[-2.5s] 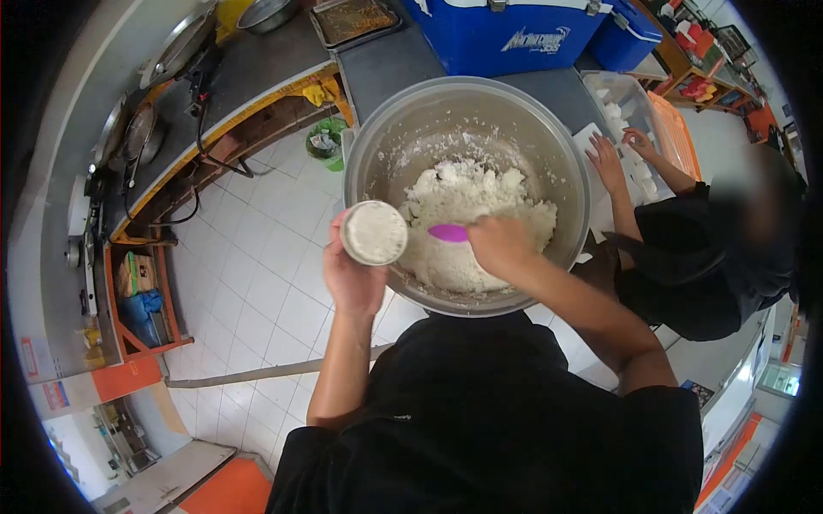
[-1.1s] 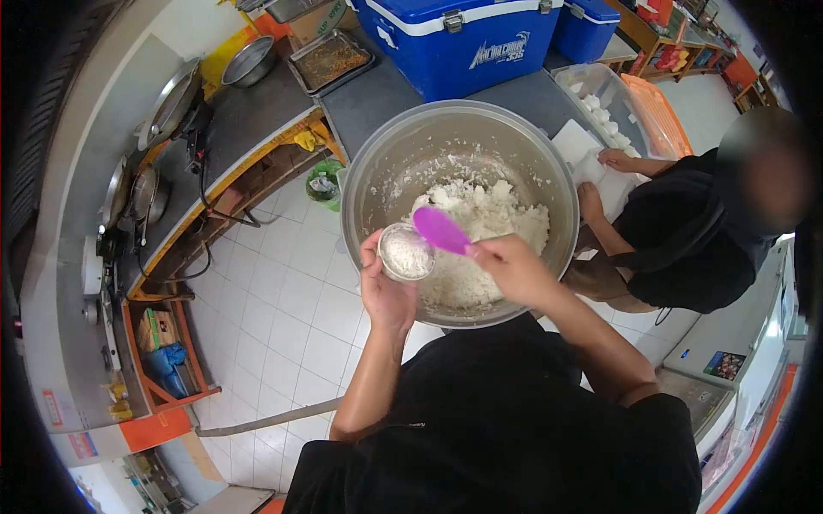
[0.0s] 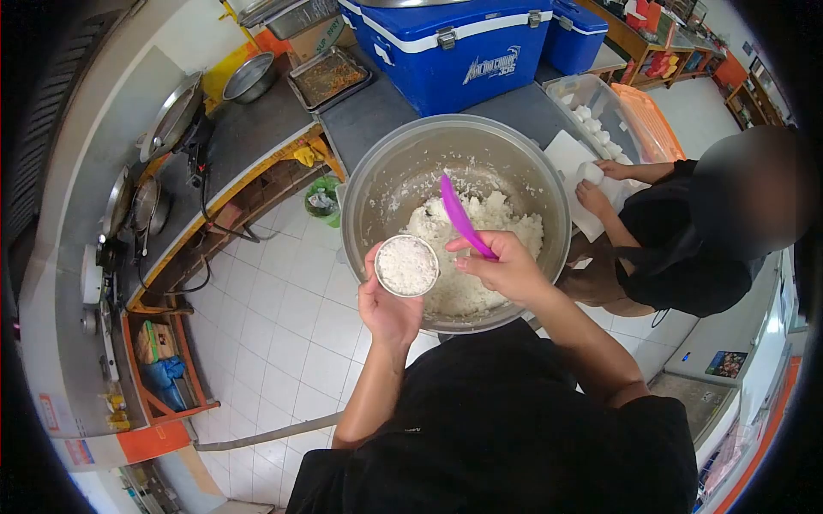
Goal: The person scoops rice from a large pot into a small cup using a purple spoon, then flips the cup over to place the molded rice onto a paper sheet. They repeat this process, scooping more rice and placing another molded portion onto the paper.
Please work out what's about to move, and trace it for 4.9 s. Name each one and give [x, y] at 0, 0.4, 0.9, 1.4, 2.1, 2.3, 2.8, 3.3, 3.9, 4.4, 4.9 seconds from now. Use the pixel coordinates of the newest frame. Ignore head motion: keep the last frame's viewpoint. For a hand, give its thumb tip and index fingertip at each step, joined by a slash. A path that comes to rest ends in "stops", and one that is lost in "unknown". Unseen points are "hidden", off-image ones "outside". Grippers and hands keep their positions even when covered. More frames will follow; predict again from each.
small white cup: [406, 266] [432, 287] [431, 262] [555, 217] [581, 136] [503, 109] [355, 329] [373, 320] [374, 321] [382, 290] [422, 244]
purple spoon: [463, 222] [457, 219] [484, 247] [617, 210] [644, 240] [627, 205] [480, 199] [459, 251] [454, 287] [468, 256] [454, 241]
molded rice portion: [406, 266] [432, 286] [430, 261] [541, 222] [582, 178] stops
left hand: [373, 276]/[385, 244] [403, 299]/[413, 261] [396, 257]/[419, 236] [522, 200]/[554, 194] [587, 130]/[579, 124] [485, 101]/[506, 93] [331, 324]/[333, 323] [372, 304]/[370, 311] [374, 312]/[370, 313] [364, 287]/[362, 275] [397, 245]/[405, 225]
right hand: [456, 265]/[450, 252] [458, 270]/[456, 257] [486, 276]/[473, 262] [605, 240]/[604, 234] [652, 258]/[641, 258] [640, 225]/[631, 211] [491, 203]/[492, 203] [479, 259]/[450, 249] [480, 281]/[483, 281] [484, 259]/[489, 258] [477, 257]/[480, 263]

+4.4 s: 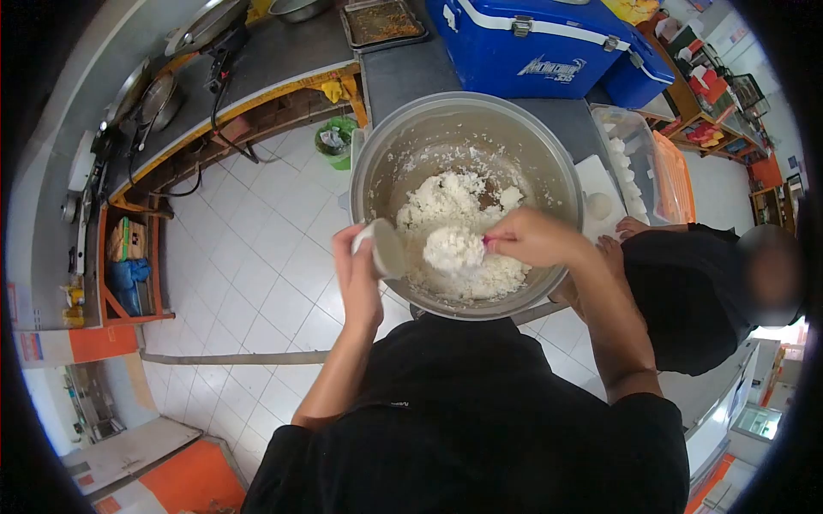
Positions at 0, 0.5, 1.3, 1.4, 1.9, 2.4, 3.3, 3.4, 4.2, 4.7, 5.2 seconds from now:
small white cup: [381, 249] [437, 216] [384, 230] [360, 238] [339, 255] [342, 264] [443, 232] [443, 226] [439, 224] [437, 221] [477, 232]
purple spoon: [478, 243] [470, 223] [472, 228] [485, 273] [458, 292] [467, 283] [464, 235] [491, 217] [490, 208] [492, 220] [540, 216]
molded rice portion: hidden [438, 212] [386, 229] [360, 238] [338, 256] [343, 265] [446, 236] [447, 225] [442, 224] [441, 220] [483, 233]
left hand: [364, 241]/[364, 228] [412, 208]/[426, 191] [354, 223]/[363, 210] [327, 234]/[339, 218] [304, 252]/[323, 236] [305, 249]/[348, 239] [424, 215]/[433, 202] [417, 211]/[428, 197] [405, 216]/[421, 196] [404, 213]/[428, 191] [440, 227]/[461, 195]
right hand: [494, 251]/[498, 251] [489, 247]/[488, 253] [495, 247]/[498, 247] [508, 276]/[508, 276] [472, 296]/[477, 294] [487, 280]/[488, 281] [487, 267]/[483, 239] [511, 248]/[509, 230] [507, 228]/[478, 230] [509, 252]/[497, 243] [553, 260]/[552, 238]

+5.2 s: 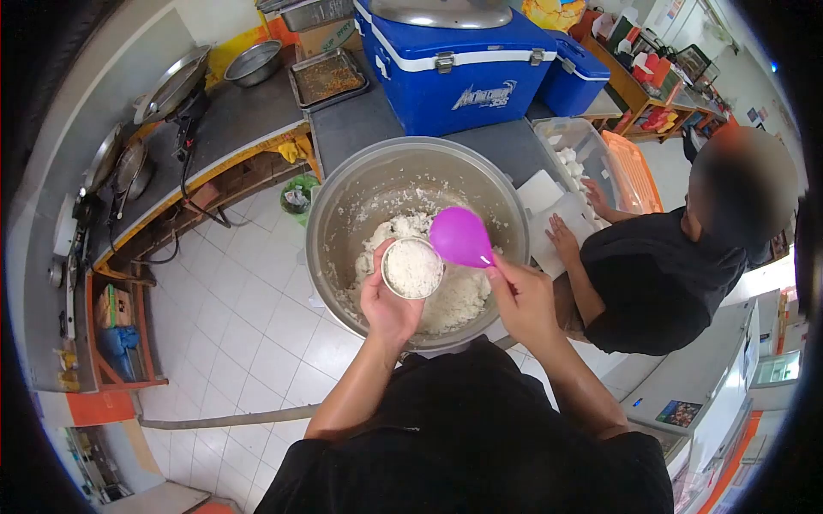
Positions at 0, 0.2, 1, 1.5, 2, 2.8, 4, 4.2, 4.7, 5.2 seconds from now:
small white cup: [413, 269] [452, 264] [542, 278] [518, 270] [572, 261] [572, 197] [305, 327] [332, 330] [325, 322] [324, 320]
purple spoon: [468, 243] [504, 251] [574, 286] [575, 271] [739, 340] [614, 398] [446, 226] [418, 220] [397, 298] [398, 311]
molded rice portion: [413, 269] [451, 264] [488, 267] [508, 269] [566, 260] [575, 192] [552, 220] stops
left hand: [377, 269]/[394, 237] [423, 266]/[434, 236] [551, 263]/[536, 248] [511, 249]/[521, 238] [557, 235]/[587, 239] [562, 186]/[568, 182] [300, 322]/[281, 317] [336, 318]/[322, 319] [333, 311]/[323, 312] [329, 315]/[323, 314]
right hand: [487, 281]/[484, 261] [528, 273]/[522, 268] [587, 298]/[575, 304] [579, 302]/[575, 300] [736, 364]/[730, 339] [606, 397]/[603, 399] [474, 240]/[460, 221] [436, 224]/[439, 225] [412, 304]/[412, 299] [409, 314]/[388, 303]

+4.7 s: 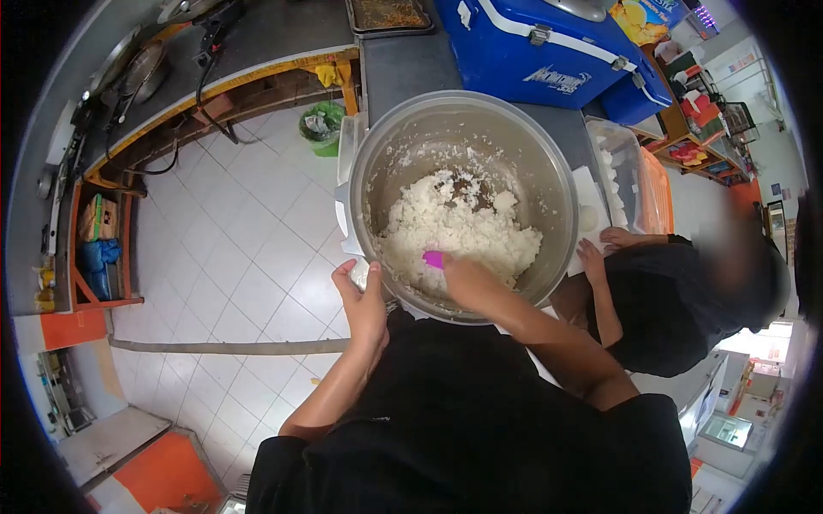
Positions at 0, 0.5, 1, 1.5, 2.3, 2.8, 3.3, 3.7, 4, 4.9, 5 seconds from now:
small white cup: [360, 274] [359, 271] [409, 238] [442, 223] [373, 226] [289, 287] [296, 282] [320, 269] [335, 263] [417, 238] [434, 239]
purple spoon: [436, 260] [435, 273] [472, 220] [471, 237] [481, 163] [424, 158] [408, 258] [425, 259] [438, 276] [486, 226] [462, 242]
molded rice portion: hidden hidden hidden [449, 220] [373, 223] [289, 285] [296, 281] [320, 267] [335, 262] [417, 238] [432, 238]
left hand: [374, 264]/[358, 261] [368, 267]/[357, 263] [391, 223]/[403, 209] [425, 220]/[431, 198] [334, 220]/[362, 205] [251, 284]/[298, 259] [260, 275]/[299, 251] [286, 263]/[325, 238] [301, 265]/[328, 237] [370, 225]/[405, 211] [393, 222]/[420, 208]
right hand: [453, 270]/[450, 264] [447, 279]/[426, 262] [499, 229]/[501, 228] [489, 268]/[476, 276] [496, 182]/[496, 184] [435, 168]/[440, 168] [426, 268]/[424, 265] [447, 272]/[446, 268] [459, 283]/[456, 283] [506, 261]/[505, 229] [466, 279]/[462, 248]

